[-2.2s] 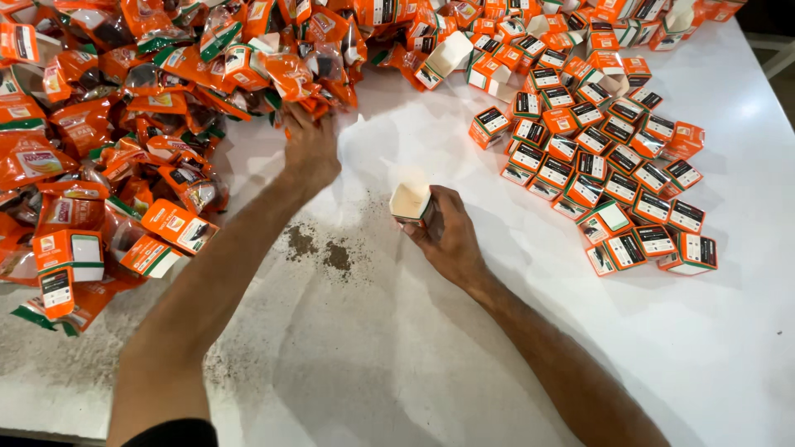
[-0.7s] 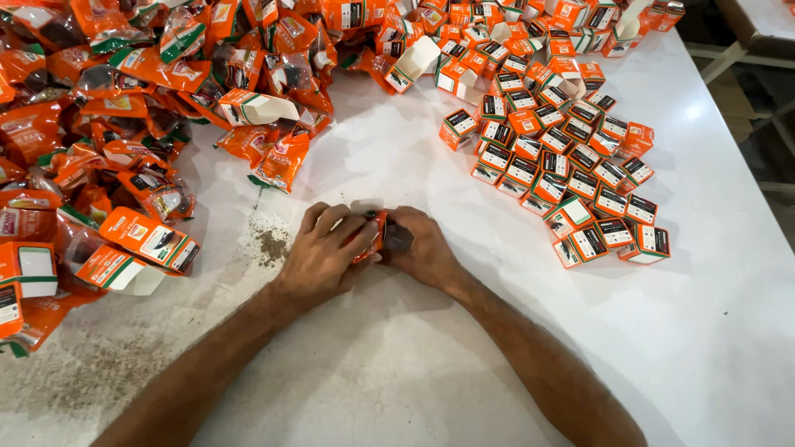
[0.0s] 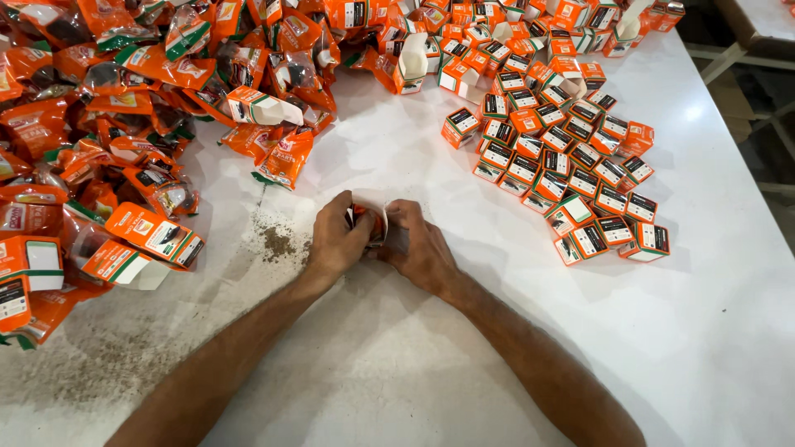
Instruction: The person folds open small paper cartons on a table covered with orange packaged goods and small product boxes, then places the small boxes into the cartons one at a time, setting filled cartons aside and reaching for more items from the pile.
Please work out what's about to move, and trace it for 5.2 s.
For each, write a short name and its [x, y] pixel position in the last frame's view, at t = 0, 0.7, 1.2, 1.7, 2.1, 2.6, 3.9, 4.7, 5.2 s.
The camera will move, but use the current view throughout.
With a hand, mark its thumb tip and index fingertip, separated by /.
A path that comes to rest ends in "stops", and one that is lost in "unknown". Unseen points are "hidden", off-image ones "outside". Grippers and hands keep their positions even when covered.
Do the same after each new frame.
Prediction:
small orange carton: [370, 228] [369, 236] [375, 237] [373, 234] [376, 240] [459, 135] stops
small orange carton: [411, 65] [411, 65] [411, 65] [411, 65] [411, 65] [411, 65] [408, 179] [383, 222] [380, 223]
orange plastic pouch: [286, 158] [286, 158] [286, 158] [286, 158] [286, 158] [286, 158] [286, 158] [332, 190] [377, 220]
left hand: [369, 212]/[359, 213] [368, 218]/[363, 219] [375, 250]/[380, 225] [371, 247]/[372, 238] [365, 258]/[365, 254] [388, 140]/[386, 113] [390, 210]/[389, 199] [335, 206]/[334, 184] [382, 237]/[380, 225]
right hand: [373, 253]/[387, 206] [373, 255]/[374, 216] [385, 253]/[396, 218] [377, 253]/[396, 218] [382, 255]/[385, 199] [421, 201]/[455, 151] [402, 216]/[425, 165] [387, 244]/[391, 208] [385, 250]/[383, 214]

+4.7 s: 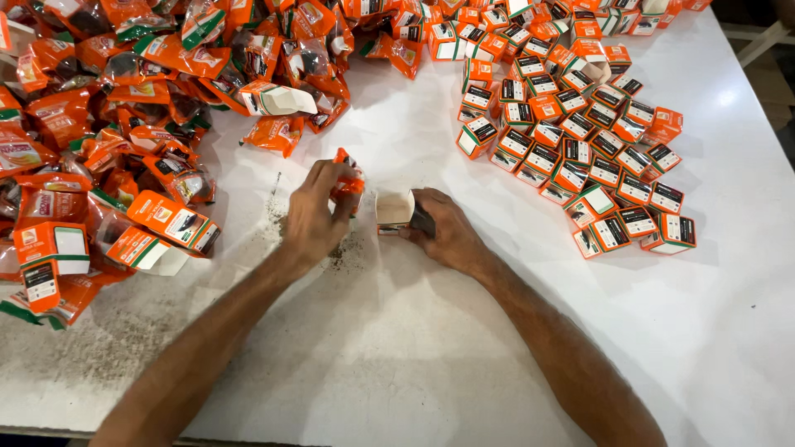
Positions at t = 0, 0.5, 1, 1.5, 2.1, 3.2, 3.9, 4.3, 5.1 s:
small orange carton: [397, 211] [394, 213] [396, 213] [384, 213] [385, 212] [474, 153] [491, 159] stops
small orange carton: [276, 99] [276, 99] [276, 99] [276, 99] [276, 99] [276, 99] [362, 202] [301, 215] [391, 188]
orange plastic pouch: [347, 180] [391, 210] [396, 211] [386, 211] [388, 212] hidden hidden hidden hidden
orange plastic pouch: [273, 134] [273, 134] [273, 134] [273, 134] [273, 134] [273, 134] [273, 134] [304, 146] [348, 196]
left hand: [349, 196]/[348, 174] [396, 227]/[394, 215] [386, 212]/[382, 208] [385, 202]/[377, 205] [384, 204]/[382, 194] [330, 155]/[330, 133] [358, 175]/[358, 154] [289, 170]/[303, 146] [363, 214]/[343, 188]
right hand: [401, 234]/[405, 198] [399, 240]/[397, 204] [395, 241]/[394, 204] [395, 238]/[405, 194] [400, 241]/[391, 210] [427, 198]/[449, 159] [401, 221]/[407, 187] [367, 252]/[384, 185] [391, 219]/[413, 167]

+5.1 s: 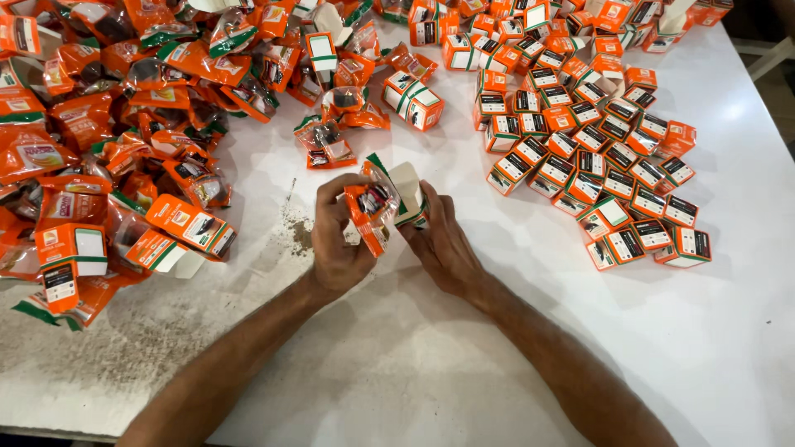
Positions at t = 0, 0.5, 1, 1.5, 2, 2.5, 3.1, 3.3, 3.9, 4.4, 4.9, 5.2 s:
small orange carton: [409, 199] [420, 224] [419, 227] [409, 223] [402, 221] [402, 223] [412, 224] [414, 226] [479, 173] [490, 150] stops
small orange carton: [322, 56] [322, 56] [322, 56] [322, 56] [322, 56] [322, 56] [322, 56] [322, 56] [322, 56] [327, 43] [440, 190] [411, 215]
orange plastic pouch: [373, 209] [412, 228] [407, 217] [403, 217] [396, 218] hidden hidden hidden hidden hidden hidden hidden
left hand: [382, 224]/[364, 199] [394, 237]/[411, 213] [410, 217]/[391, 189] [409, 222]/[394, 216] [399, 226]/[397, 211] [399, 213]/[397, 203] [405, 239]/[407, 224] [403, 245]/[407, 229] [396, 242]/[400, 217] [330, 67]/[313, 47] [370, 175]/[406, 146] [312, 166]/[345, 146]
right hand: [408, 230]/[431, 179] [404, 247]/[420, 206] [406, 247]/[418, 204] [409, 249]/[417, 202] [414, 250]/[408, 206] [411, 251]/[407, 214] [410, 250]/[423, 220] [412, 251]/[424, 217] [466, 190]/[479, 154] [449, 198]/[459, 158] [419, 218]/[441, 177] [407, 240]/[415, 198]

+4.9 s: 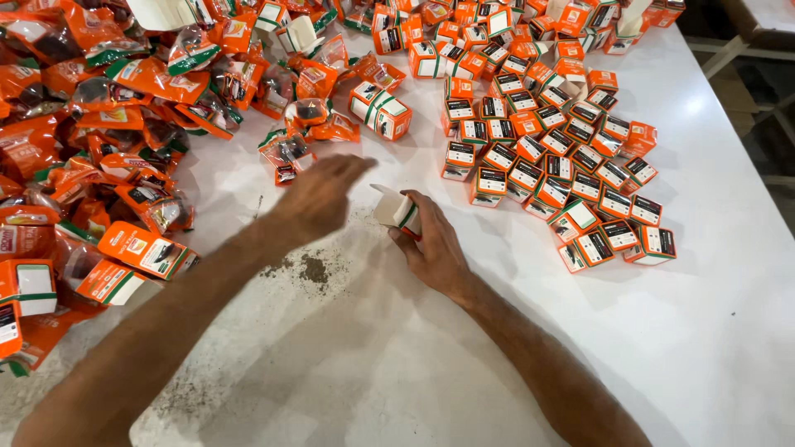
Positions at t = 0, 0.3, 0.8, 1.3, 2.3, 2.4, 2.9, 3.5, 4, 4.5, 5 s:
small orange carton: [399, 211] [377, 231] [389, 236] [389, 235] [377, 225] [376, 227] [375, 235] [381, 238] [384, 238] [448, 178] [458, 170]
small orange carton: [379, 110] [379, 110] [379, 110] [379, 110] [379, 110] [379, 110] [379, 110] [379, 110] [379, 110] [379, 110] [421, 144]
orange plastic pouch: [287, 155] [300, 168] [370, 238] [372, 227] [374, 222] [374, 223] hidden hidden hidden hidden hidden
left hand: [338, 190]/[372, 161] [280, 182]/[314, 161] [352, 247]/[357, 231] [362, 243]/[366, 215] [377, 222]/[377, 211] [378, 223]/[378, 213] [367, 215]/[368, 222] [376, 248]/[381, 229] [369, 260]/[365, 251] [370, 245]/[377, 222] [408, 160]/[429, 132]
right hand: [390, 231]/[409, 189] [379, 253]/[386, 211] [382, 262]/[379, 229] [381, 257]/[381, 219] [379, 256]/[393, 204] [380, 256]/[386, 209] [383, 257]/[375, 223] [384, 258]/[398, 224] [380, 259]/[395, 220] [434, 199]/[455, 160] [423, 206]/[446, 161]

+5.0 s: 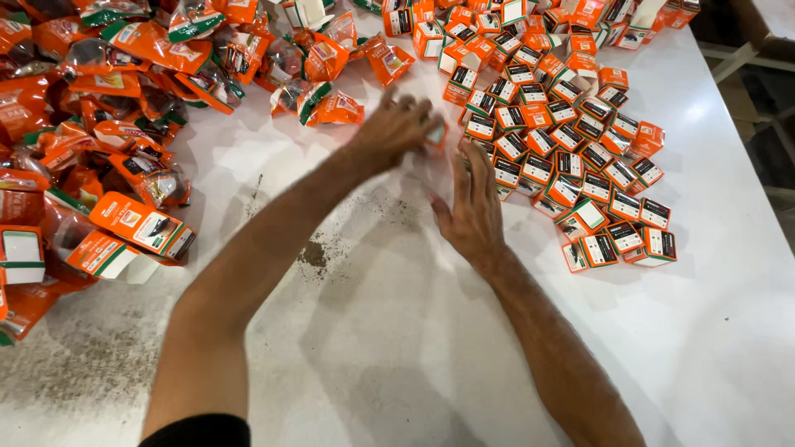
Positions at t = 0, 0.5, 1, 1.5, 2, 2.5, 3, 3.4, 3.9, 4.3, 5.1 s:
small orange carton: [468, 147] [483, 124] stops
small orange carton: [429, 132] [419, 177] [393, 203] [396, 186] [397, 168] [398, 160] [390, 164] [397, 164] [408, 158] [411, 144] [422, 139]
orange plastic pouch: [330, 107] [330, 107] [329, 181] [344, 210] [345, 205] [342, 204] [338, 211] [346, 204] [353, 185] [356, 176] [371, 169]
left hand: [414, 148]/[438, 120] [311, 105]/[327, 69] [334, 192]/[340, 172] [354, 225]/[362, 201] [349, 230]/[363, 196] [345, 231]/[358, 194] [340, 234]/[355, 199] [349, 230]/[364, 194] [362, 215]/[370, 179] [366, 207]/[376, 174] [381, 188]/[385, 163]
right hand: [429, 195]/[456, 150] [410, 198]/[430, 165] [387, 220]/[411, 184] [384, 209]/[415, 173] [382, 195]/[413, 164] [382, 193]/[411, 161] [378, 198]/[403, 163] [387, 198]/[417, 165] [406, 187]/[429, 155] [406, 174]/[429, 139] [409, 163]/[435, 133]

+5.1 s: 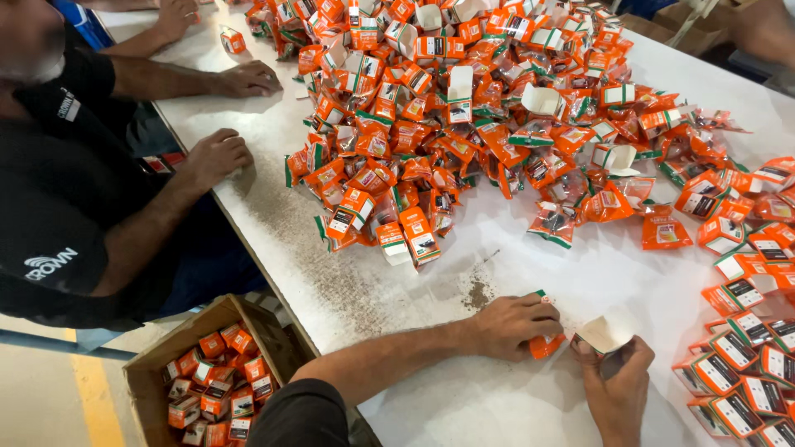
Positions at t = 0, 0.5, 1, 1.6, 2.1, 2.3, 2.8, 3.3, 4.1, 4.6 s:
small orange carton: [606, 339] [613, 338] [611, 341] [606, 341] [606, 343] [607, 343] [599, 349] [580, 357] [555, 373] [540, 354]
orange plastic pouch: [542, 329] [548, 326] [546, 328] [544, 329] [544, 332] [544, 332] [540, 330] [522, 317] [546, 361] [538, 347]
left hand: [539, 347]/[558, 333] [544, 344]/[563, 329] [542, 345]/[560, 331] [538, 345]/[559, 332] [536, 346]/[558, 334] [539, 346]/[558, 333] [532, 347]/[557, 329] [505, 318]/[532, 305] [536, 366]/[557, 351] [541, 343]/[541, 333]
right hand: [580, 345]/[626, 338] [587, 345]/[634, 336] [587, 348]/[632, 340] [584, 349]/[629, 339] [582, 348]/[628, 340] [582, 350]/[628, 341] [578, 357]/[620, 344] [561, 371]/[596, 345] [528, 380]/[560, 352] [525, 374]/[569, 348]

